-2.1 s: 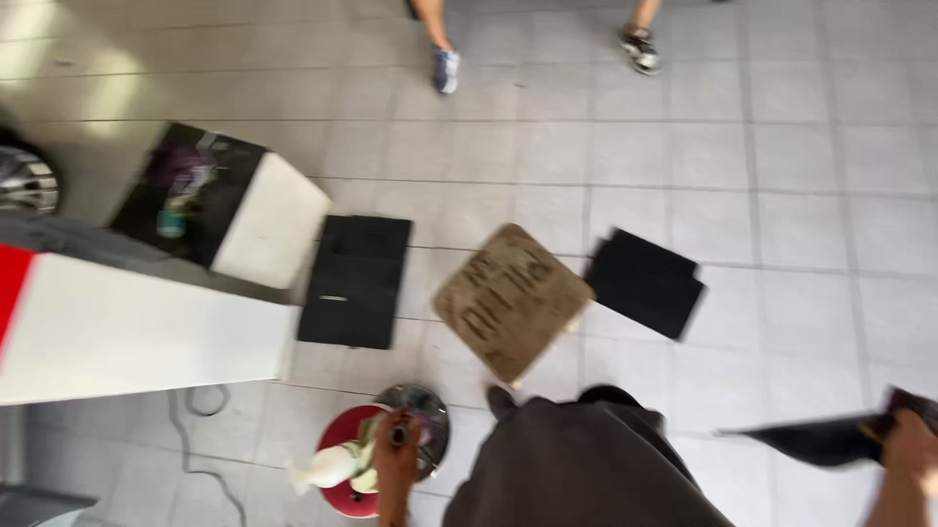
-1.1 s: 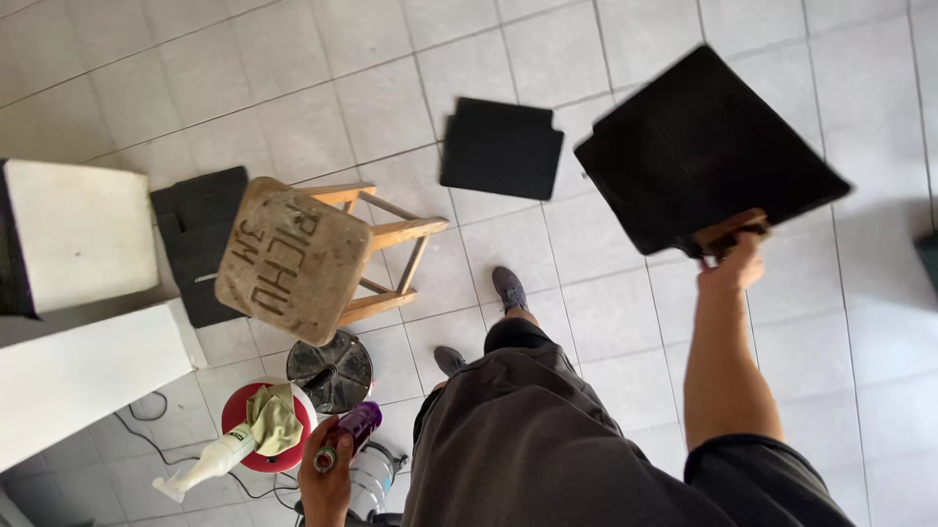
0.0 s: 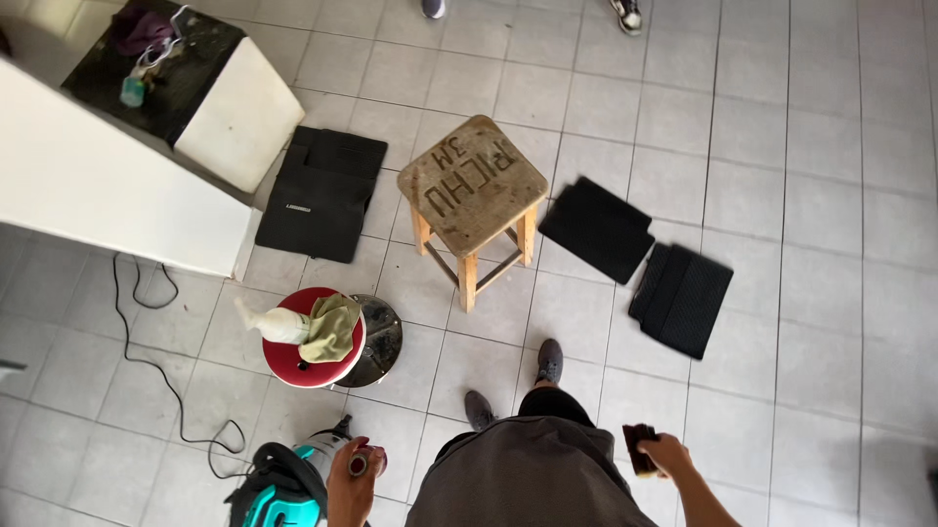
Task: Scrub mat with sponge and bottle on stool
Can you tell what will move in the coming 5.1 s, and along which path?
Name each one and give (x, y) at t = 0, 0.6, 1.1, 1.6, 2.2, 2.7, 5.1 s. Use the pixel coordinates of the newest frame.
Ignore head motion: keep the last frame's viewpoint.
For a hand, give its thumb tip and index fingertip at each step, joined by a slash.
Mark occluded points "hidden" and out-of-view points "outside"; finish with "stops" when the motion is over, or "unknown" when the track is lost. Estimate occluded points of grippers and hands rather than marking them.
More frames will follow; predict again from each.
open bottle of purple liquid: (366, 463) (386, 454) (478, 355) (560, 314) (574, 303) (569, 301) hidden
brown sponge: (640, 446) (632, 379) (579, 315) hidden hidden hidden hidden
left hand: (377, 451)/(366, 440) (402, 439)/(391, 430) (507, 353)/(466, 326) (562, 331)/(525, 284) (578, 320)/(552, 268) (575, 324)/(547, 264) (331, 247)/(333, 259)
right hand: (637, 449)/(646, 448) (634, 376)/(634, 353) (560, 318)/(569, 317) (564, 326)/(564, 304) (577, 311)/(571, 293) (580, 313)/(572, 295) unknown

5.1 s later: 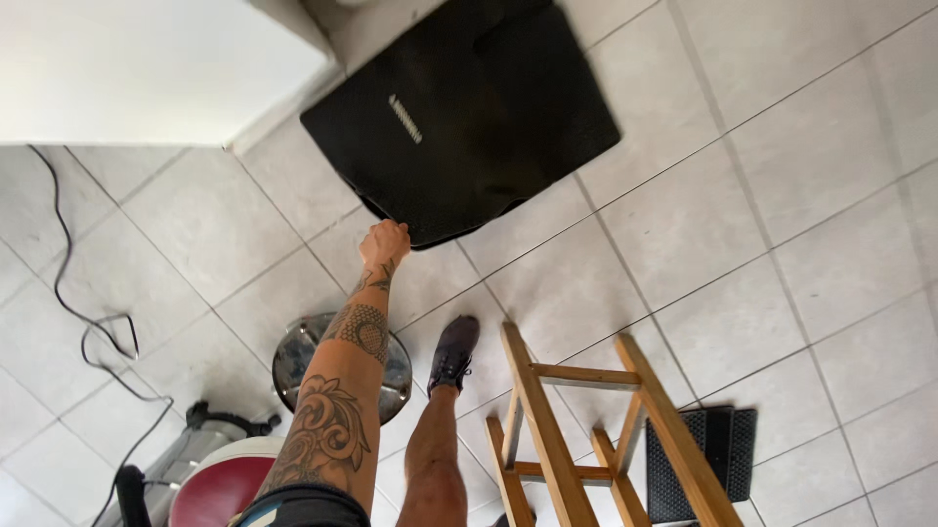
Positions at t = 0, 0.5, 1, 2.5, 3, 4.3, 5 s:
large notched black car mat with logo: (462, 120) (591, 378) hidden outside outside outside outside
left hand: (409, 224)/(399, 238) (545, 281)/(547, 324) unknown

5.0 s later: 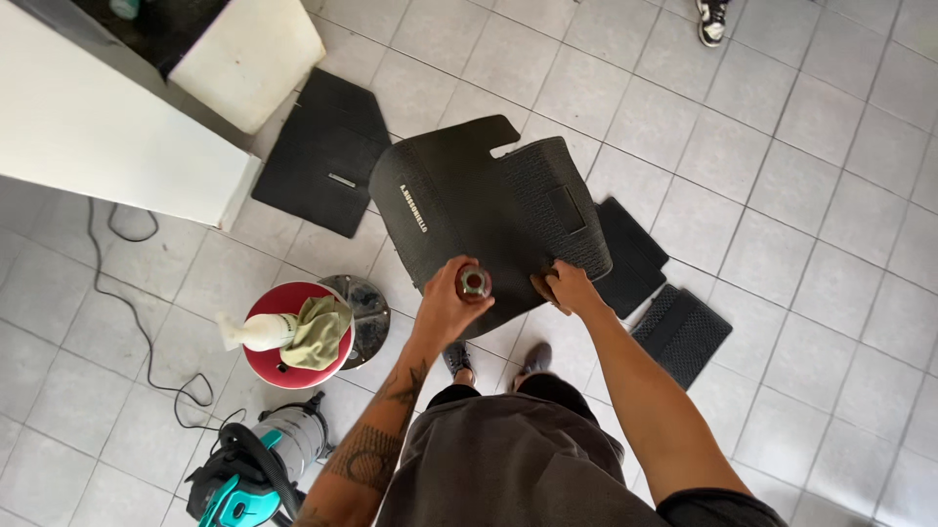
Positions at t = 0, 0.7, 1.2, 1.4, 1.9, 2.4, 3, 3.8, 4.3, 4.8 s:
open bottle of purple liquid: (472, 283) (510, 223) (509, 226) (504, 231) (508, 215) (516, 255) (485, 207) (474, 198) stops
brown sponge: (551, 287) (563, 249) (521, 206) (514, 212) (520, 196) (558, 209) (563, 198) (491, 194) (526, 142) (501, 236)
left hand: (493, 304)/(475, 263) (531, 244)/(508, 208) (531, 237)/(512, 204) (528, 239)/(508, 206) (532, 227)/(510, 200) (552, 245)/(527, 236) (505, 218)/(482, 187) (495, 204)/(477, 185) stops
right hand: (547, 276)/(552, 273) (567, 250)/(561, 239) (535, 229)/(522, 201) (529, 230)/(514, 206) (536, 214)/(522, 183) (563, 217)/(561, 198) (566, 199)/(565, 181) (510, 195)/(496, 187) (532, 151)/(522, 136) (516, 234)/(508, 229)

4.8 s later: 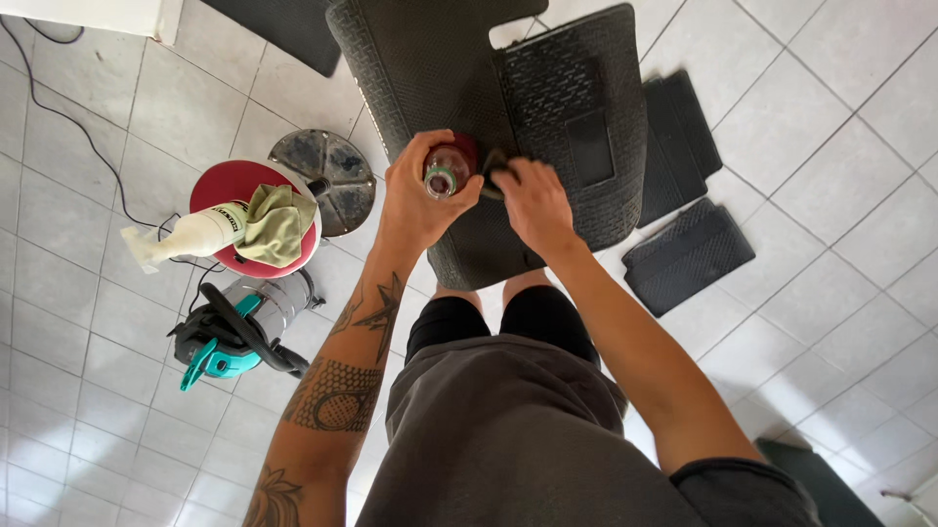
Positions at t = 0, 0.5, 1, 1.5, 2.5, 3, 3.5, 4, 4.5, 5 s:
brown sponge: (498, 173) (554, 193) (625, 214) (639, 208) (616, 240) (606, 244) (616, 219) (507, 223) (568, 142) (551, 97)
large notched black car mat with logo: (491, 124) (491, 124) (500, 140) (498, 144) (490, 146) (486, 134) (481, 132) (480, 123) stops
right hand: (520, 173)/(511, 166) (565, 196)/(557, 197) (619, 226)/(628, 211) (655, 206)/(651, 200) (624, 238)/(628, 235) (608, 244)/(620, 234) (619, 221)/(627, 210) (520, 226)/(523, 210) (558, 165)/(563, 152) (557, 118)/(553, 98)

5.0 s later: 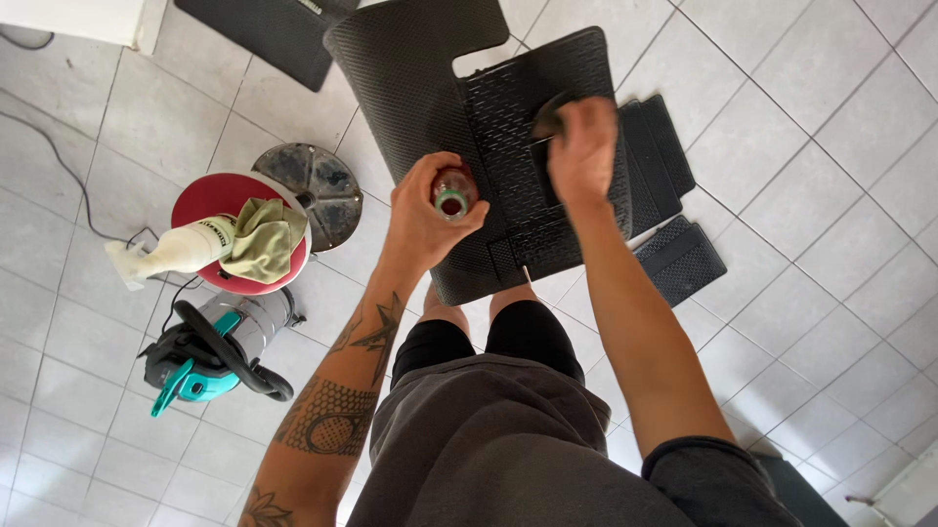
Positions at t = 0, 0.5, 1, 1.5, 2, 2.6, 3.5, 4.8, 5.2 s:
brown sponge: (553, 119) (576, 42) (600, 85) (590, 82) (615, 238) (594, 273) (649, 220) (547, 238) (538, 174)
right hand: (557, 138)/(555, 120) (574, 69)/(575, 42) (606, 108)/(616, 81) (598, 93)/(603, 78) (614, 246)/(621, 233) (601, 274)/(606, 264) (645, 224)/(653, 211) (553, 254)/(549, 245) (557, 186)/(549, 168)

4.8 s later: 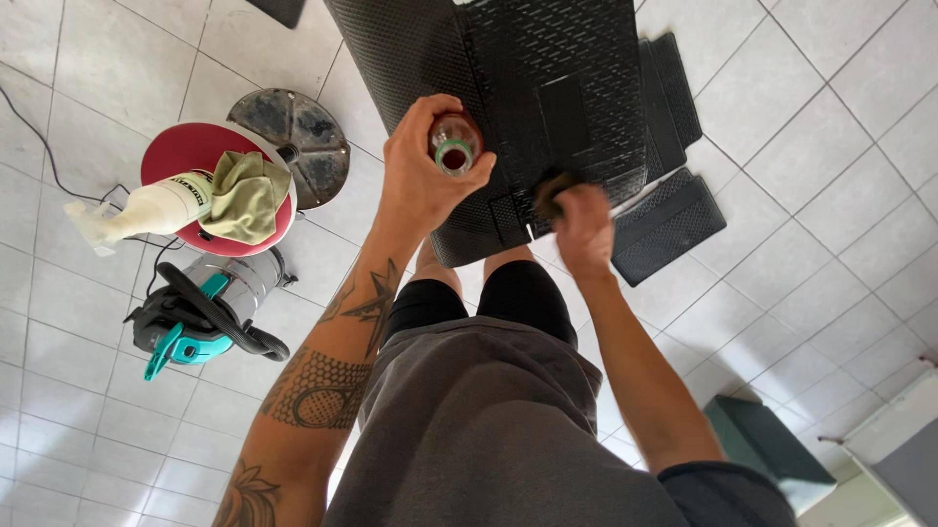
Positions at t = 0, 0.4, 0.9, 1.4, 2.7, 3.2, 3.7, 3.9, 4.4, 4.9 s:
open bottle of purple liquid: (456, 142) (460, 144) (455, 147) (453, 147) (449, 148) (439, 145) (453, 158) (464, 149) (473, 135) (477, 141)
brown sponge: (554, 195) (547, 122) (554, 23) outside (621, 115) (656, 116) (700, 105) (711, 75) (697, 104) (597, 209)
large notched black car mat with logo: (491, 95) (491, 95) (491, 95) (491, 95) (491, 98) (511, 93) (521, 95) (509, 95) (488, 98) (488, 98)
left hand: (490, 158)/(462, 112) (493, 158)/(463, 111) (490, 162)/(458, 112) (491, 162)/(457, 112) (486, 168)/(454, 117) (477, 163)/(441, 112) (491, 175)/(461, 124) (501, 166)/(473, 114) (511, 161)/(477, 103) (513, 173)/(476, 103)
right hand: (560, 211)/(556, 202) (567, 136)/(560, 116) (566, 47)/(551, 21) outside (627, 100)/(620, 78) (663, 102)/(657, 77) (717, 88)/(716, 66) (724, 59)/(722, 37) (698, 105)/(712, 77) (604, 202)/(608, 186)

